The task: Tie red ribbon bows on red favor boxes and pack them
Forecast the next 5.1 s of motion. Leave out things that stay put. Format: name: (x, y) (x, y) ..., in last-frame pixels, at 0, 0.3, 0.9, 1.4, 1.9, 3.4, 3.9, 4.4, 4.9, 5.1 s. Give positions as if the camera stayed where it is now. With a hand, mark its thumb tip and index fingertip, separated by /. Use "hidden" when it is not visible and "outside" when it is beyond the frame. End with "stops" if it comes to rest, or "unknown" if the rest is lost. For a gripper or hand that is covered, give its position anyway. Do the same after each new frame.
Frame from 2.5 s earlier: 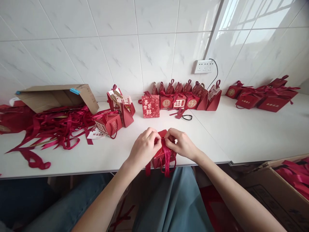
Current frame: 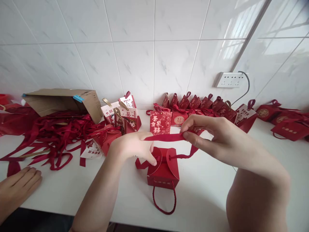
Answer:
red satin ribbon: (167, 137) (169, 139) (183, 147) (175, 146) (180, 140) (178, 154) (177, 157) (174, 159) (171, 151) (171, 152)
left hand: (156, 161)/(152, 151) (152, 155)/(150, 154) (141, 141)/(136, 147) (142, 133)/(134, 141) (151, 118)/(143, 136) (136, 132)/(127, 139) (145, 144)/(142, 146) (149, 158)/(149, 157) (146, 155)/(148, 154) (144, 156)/(147, 155)
right hand: (185, 135)/(185, 139) (189, 136)/(187, 142) (191, 125)/(190, 130) (186, 119)/(185, 125) (195, 132)/(196, 137) (203, 149)/(202, 158) (195, 151)/(194, 163) (176, 155)/(182, 159) (176, 147)/(169, 149) (180, 148)/(169, 150)

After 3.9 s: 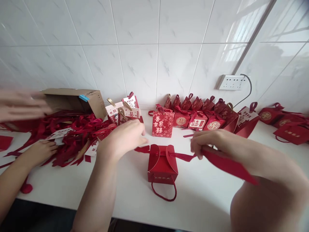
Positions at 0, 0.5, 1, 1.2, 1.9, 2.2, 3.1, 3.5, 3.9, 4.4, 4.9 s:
red satin ribbon: (180, 155) (177, 158) (174, 151) (173, 151) (173, 151) (174, 150) (173, 151) (173, 148) (175, 149) stops
left hand: (149, 143)/(145, 144) (152, 156)/(152, 155) (150, 153)/(151, 153) (147, 153)/(151, 153) (146, 152)/(147, 152) (149, 152)/(150, 154) (149, 150)/(149, 152) (147, 149)/(146, 150) (151, 146)/(139, 147) (140, 143)/(142, 142) (143, 137)/(147, 139)
right hand: (198, 150)/(196, 161) (179, 154)/(184, 158) (179, 146)/(172, 148) (183, 148)/(171, 150) (185, 148)/(175, 151) (184, 151)/(178, 158) (178, 151)/(175, 154) (187, 145)/(175, 151) (191, 145)/(181, 152) (199, 144)/(191, 151) (194, 143)/(189, 149)

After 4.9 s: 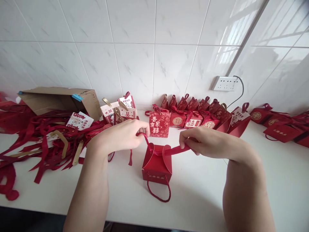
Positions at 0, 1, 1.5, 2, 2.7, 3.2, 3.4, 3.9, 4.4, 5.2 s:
red favor box with cord handle: (157, 165) (153, 167) (152, 170) (154, 165) (154, 164) (154, 165) (155, 166) (165, 171) (169, 172) (174, 164)
red satin ribbon: (173, 150) (171, 143) (170, 144) (173, 138) (176, 137) (178, 135) (179, 135) (181, 123) (186, 115) (193, 116)
left hand: (139, 138)/(144, 140) (139, 123)/(142, 126) (143, 123)/(149, 124) (146, 117)/(148, 119) (137, 111)/(133, 119) (149, 113)/(143, 120) (148, 114)/(147, 120) (158, 115)/(150, 115) (163, 120)/(162, 122) (162, 108)/(165, 105)
right hand: (190, 143)/(185, 149) (183, 137)/(176, 141) unknown

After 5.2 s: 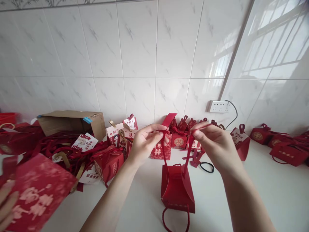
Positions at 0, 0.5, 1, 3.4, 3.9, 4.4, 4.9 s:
red favor box with cord handle: (177, 189) (172, 202) (178, 204) (172, 231) (172, 220) (174, 227) outside
red satin ribbon: (190, 141) (180, 136) (177, 139) (152, 218) (157, 215) (159, 215) (171, 211)
red illustrated favor box with gold ribbon: (127, 146) (127, 146) (127, 146) hidden outside outside outside
left hand: (163, 133)/(166, 130) (183, 146)/(181, 142) (179, 139)/(178, 144) (140, 200)/(139, 208) (146, 196)/(143, 201) (151, 198)/(150, 211) (168, 186)/(165, 194)
right hand: (192, 130)/(194, 138) (180, 137)/(184, 143) (181, 136)/(178, 141) unknown

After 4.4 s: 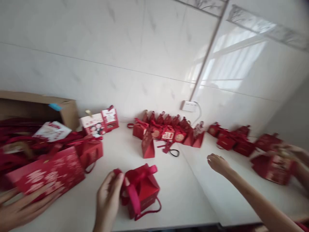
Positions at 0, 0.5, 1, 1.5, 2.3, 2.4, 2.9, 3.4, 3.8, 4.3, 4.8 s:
red favor box with cord handle: (142, 191) (138, 203) (143, 200) (145, 201) (144, 195) (144, 195) (144, 192) (145, 189) (145, 191) (143, 193) (143, 198)
red satin ribbon: (131, 185) (140, 176) (143, 156) (144, 158) (146, 171) (146, 173) (146, 176) (145, 177) (146, 180) (144, 184) (144, 186)
left hand: (126, 173)/(124, 185) (139, 160)/(137, 167) (144, 152)/(140, 156) (146, 163)/(143, 168) (99, 172)/(98, 184) (96, 176)/(92, 190) (88, 183)/(75, 196) (88, 190)/(78, 186) (134, 181)/(128, 195) (130, 185)/(118, 196) (131, 184)/(126, 196)
right hand: (208, 161)/(208, 162) (145, 172)/(140, 167) (142, 169)/(146, 160) (149, 162)/(143, 158) (181, 157)/(186, 152) (184, 160)/(189, 155) (188, 164)/(194, 160) (186, 175)/(190, 171) (157, 172)/(156, 183) (161, 190)/(164, 195) (155, 188)/(154, 192)

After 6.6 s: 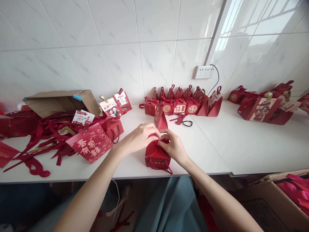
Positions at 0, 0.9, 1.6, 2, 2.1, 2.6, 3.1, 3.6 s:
red satin ribbon: (157, 140) (157, 142) (159, 143) (160, 142) (160, 142) (160, 145) (161, 150) (161, 149)
left hand: (155, 136)/(160, 139) (158, 145)/(159, 146) (158, 140)/(158, 147) (158, 141)/(158, 149) (157, 141)/(158, 149) (151, 142)/(152, 146) (151, 151)/(153, 155) (153, 148)/(152, 156)
right hand: (158, 141)/(158, 134) (161, 142)/(162, 135) (162, 140)/(163, 140) (163, 146)/(161, 146) (163, 145)/(161, 147) (174, 146)/(167, 146) (177, 157)/(170, 157) (168, 147)/(178, 159)

